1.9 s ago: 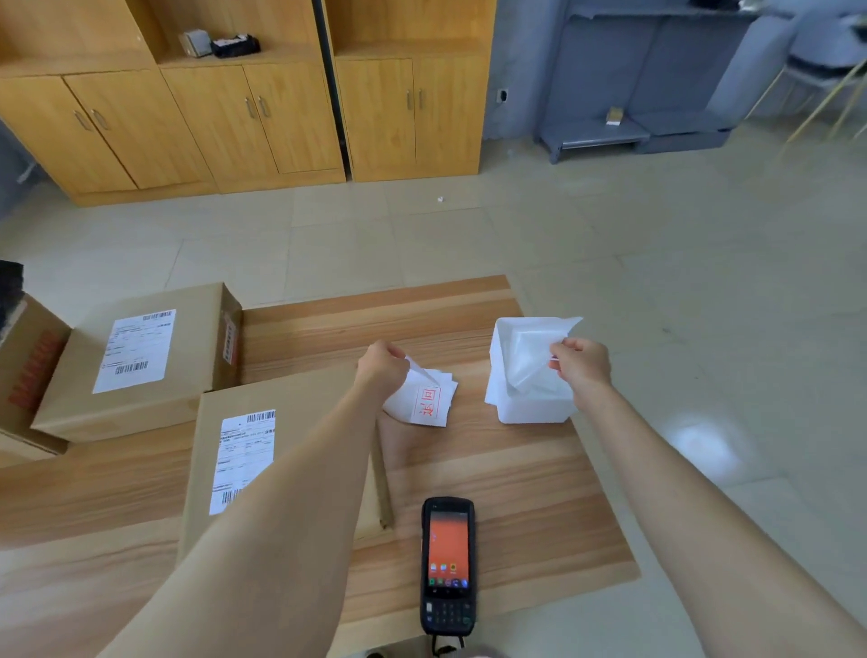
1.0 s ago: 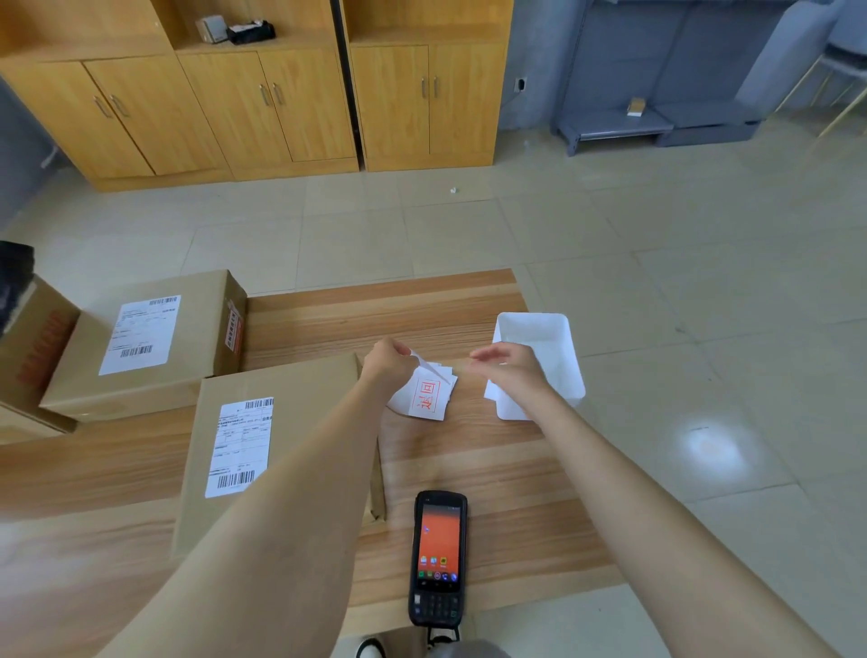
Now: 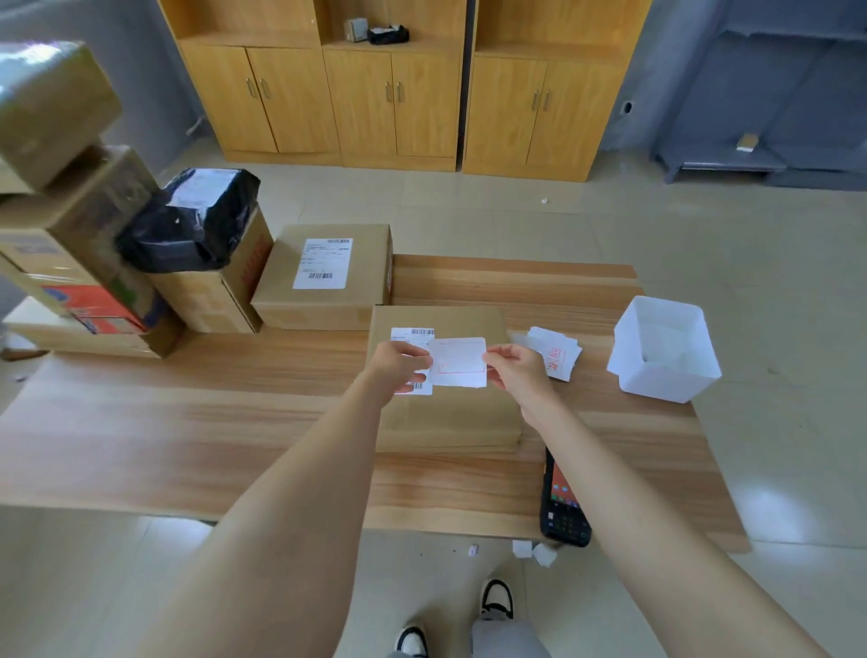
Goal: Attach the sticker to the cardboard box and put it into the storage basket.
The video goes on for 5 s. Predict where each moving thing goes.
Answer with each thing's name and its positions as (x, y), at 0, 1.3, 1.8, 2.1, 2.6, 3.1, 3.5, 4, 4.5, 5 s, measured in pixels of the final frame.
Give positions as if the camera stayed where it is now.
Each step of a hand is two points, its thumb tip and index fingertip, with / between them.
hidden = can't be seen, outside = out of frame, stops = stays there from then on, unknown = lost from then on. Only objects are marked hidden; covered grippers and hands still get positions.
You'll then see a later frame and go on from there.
white rectangular sticker: (458, 362) (456, 396) (461, 399) (461, 402) (460, 402) (456, 390) (459, 401) (460, 404) (460, 404) (435, 406)
plain cardboard box with shipping label: (444, 377) (444, 377) (444, 377) (444, 377) (444, 377) (444, 377) (444, 377) (444, 377) (439, 370) (408, 366)
left hand: (430, 363)/(427, 361) (429, 395)/(428, 397) (435, 398)/(435, 397) (432, 403)/(434, 401) (438, 390)/(430, 378) (453, 418)/(456, 386) (448, 413)/(448, 384) (419, 394)/(392, 355) (396, 391)/(363, 373) (363, 397)/(323, 382)
right hand: (486, 356)/(483, 355) (480, 388)/(478, 388) (486, 389)/(484, 390) (486, 391)/(484, 391) (486, 386)/(491, 367) (463, 419)/(466, 382) (470, 417)/(468, 384) (482, 394)/(502, 366) (484, 382)/(517, 366) (459, 374)/(490, 348)

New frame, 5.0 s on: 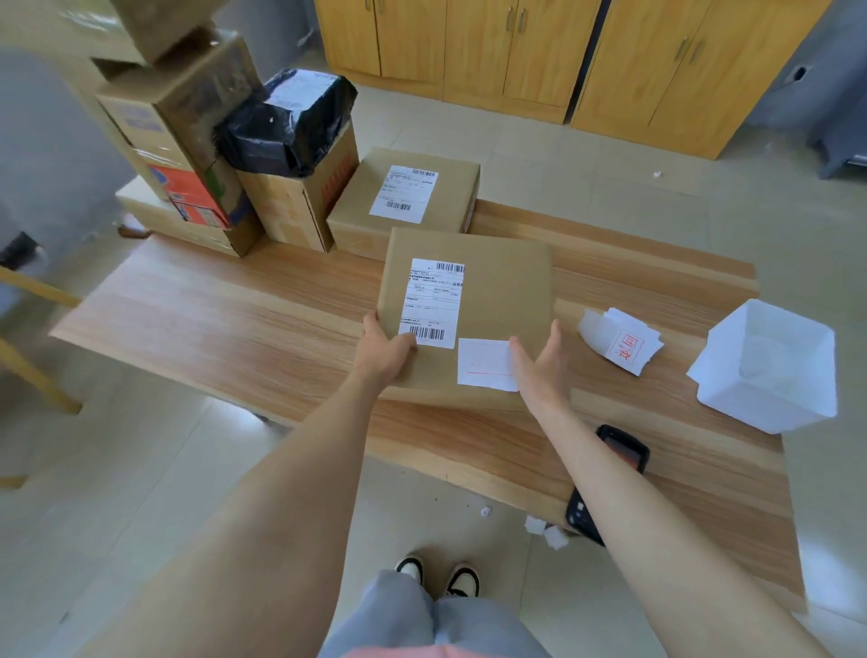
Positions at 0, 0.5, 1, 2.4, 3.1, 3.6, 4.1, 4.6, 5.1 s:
white rectangular sticker: (486, 364) (333, 375) (14, 386) outside outside outside outside outside outside
plain cardboard box with shipping label: (467, 316) (299, 332) outside outside outside outside outside outside outside
left hand: (415, 337)/(379, 313) (244, 378)/(211, 358) outside outside outside outside outside outside outside
right hand: (520, 337)/(561, 318) (359, 331)/(401, 300) (42, 332)/(98, 290) outside outside outside outside outside outside

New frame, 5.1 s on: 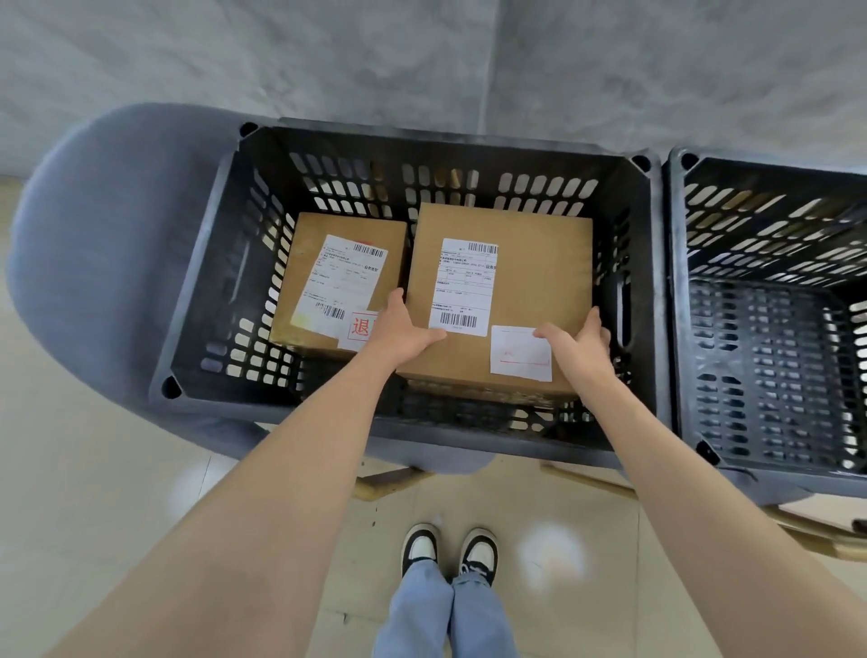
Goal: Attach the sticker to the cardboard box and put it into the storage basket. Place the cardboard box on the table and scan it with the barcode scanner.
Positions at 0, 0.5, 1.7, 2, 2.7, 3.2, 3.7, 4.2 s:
left hand: (446, 332)/(401, 288) (465, 347)/(420, 285) outside unknown
right hand: (539, 325)/(597, 306) (553, 339)/(624, 300) outside unknown

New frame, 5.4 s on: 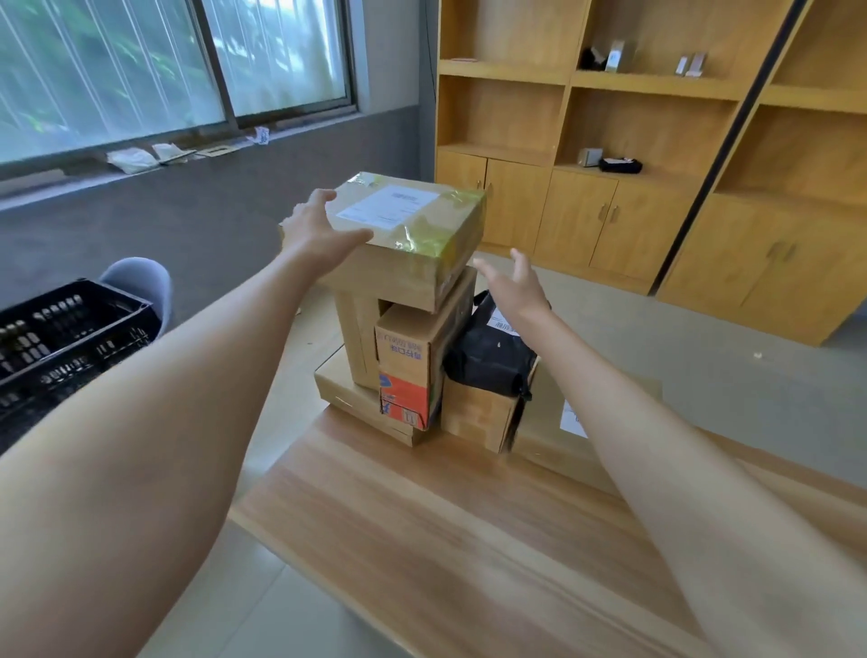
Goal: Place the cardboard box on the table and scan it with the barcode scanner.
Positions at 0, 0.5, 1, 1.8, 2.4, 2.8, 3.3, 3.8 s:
cardboard box with yellow tape: (393, 233) (391, 235) (423, 221) (705, 453) (689, 561) (694, 604) (677, 618) (676, 624)
left hand: (369, 225)/(334, 188) (330, 223)/(284, 211) (366, 212)/(308, 184) (670, 487)/(597, 447) (657, 632)/(589, 564) outside/(593, 617) (646, 645)/(568, 574) (709, 566)/(683, 513)
right hand: (477, 255)/(515, 245) (429, 237)/(470, 234) (468, 244)/(498, 241) (858, 576)/(863, 539) outside outside outside outside

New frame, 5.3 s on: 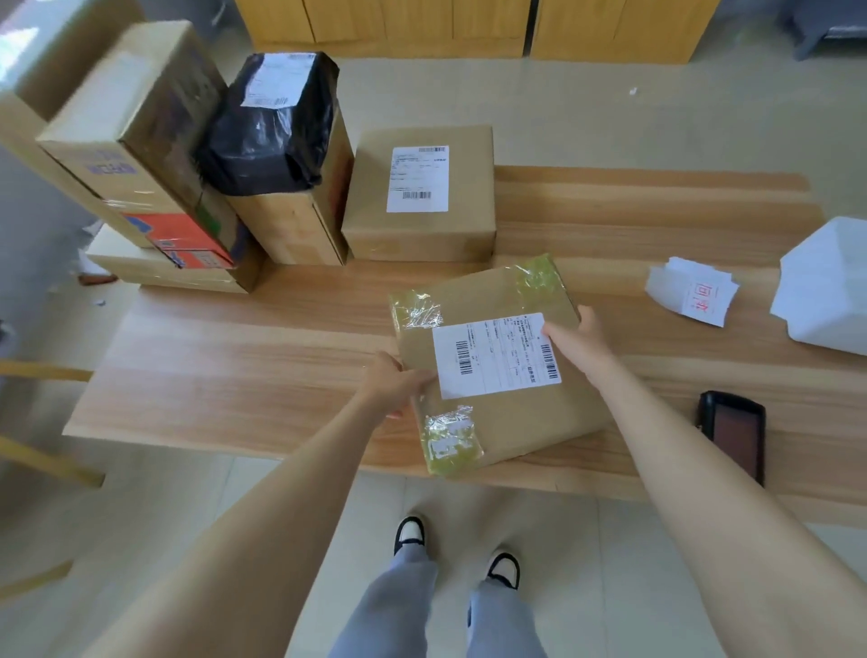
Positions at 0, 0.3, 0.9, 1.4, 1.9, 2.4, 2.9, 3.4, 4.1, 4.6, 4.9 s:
cardboard box with yellow tape: (496, 364) (491, 362) (494, 364) (515, 332) stops
black handheld barcode scanner: (733, 438) (733, 438) (733, 438) (733, 438) (733, 438) (733, 438) (733, 438) (726, 452) (706, 445) (616, 382) (521, 393)
left hand: (431, 372)/(410, 379) (442, 310)/(407, 275) (464, 311)/(448, 280) (445, 338)/(422, 327) (448, 335)/(421, 323) (451, 338)/(405, 321) (481, 358)/(438, 329) (537, 383)/(496, 350) (487, 373)/(451, 345) (466, 378)/(425, 339) (469, 391)/(424, 351)
right hand: (542, 330)/(560, 315) (555, 359)/(635, 360) (515, 401)/(558, 436) (572, 329)/(596, 320) (567, 329)/(587, 318) (619, 362)/(649, 353) (705, 453)/(733, 440) (697, 474)/(761, 463) (671, 459)/(690, 453) (585, 398)/(590, 387) (485, 414)/(495, 395)

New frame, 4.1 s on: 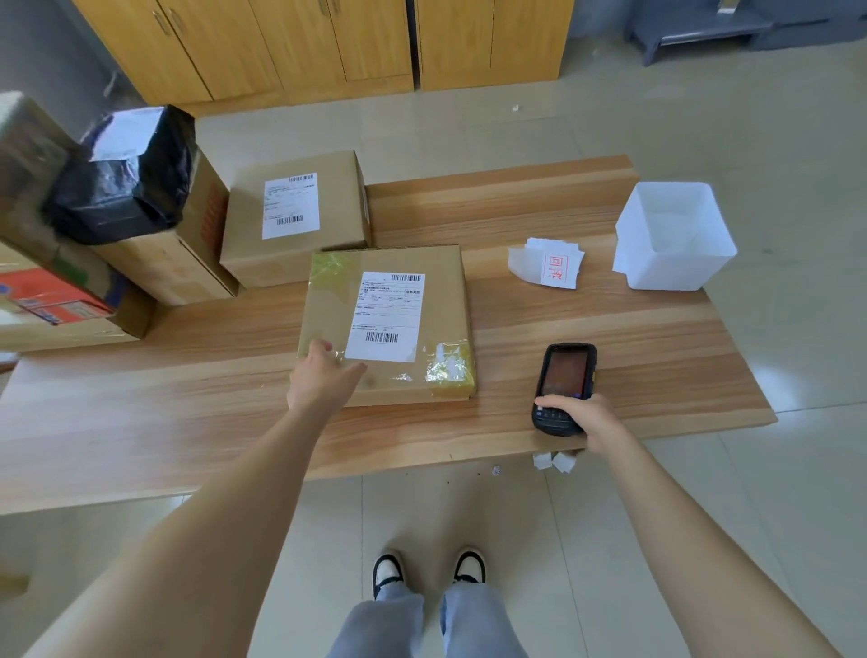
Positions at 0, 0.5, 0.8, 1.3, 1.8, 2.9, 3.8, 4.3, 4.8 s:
black handheld barcode scanner: (565, 388) (449, 343) (370, 370) (367, 407) (368, 409) (550, 365) (549, 382) (548, 383) (534, 382)
left hand: (360, 362)/(328, 345) (343, 371)/(305, 345) (349, 383)/(308, 357) (348, 384)/(310, 356) (349, 385)/(309, 354) (345, 385)/(306, 357) (343, 385)/(307, 357) (346, 387)/(307, 357) (330, 329)/(298, 298)
right hand: (534, 405)/(554, 397) (423, 360)/(429, 351) (333, 390)/(357, 377) (329, 434)/(361, 413) (340, 437)/(356, 416) (518, 389)/(545, 367) (527, 418)/(558, 397) (523, 418)/(563, 395) (495, 377)/(548, 352)

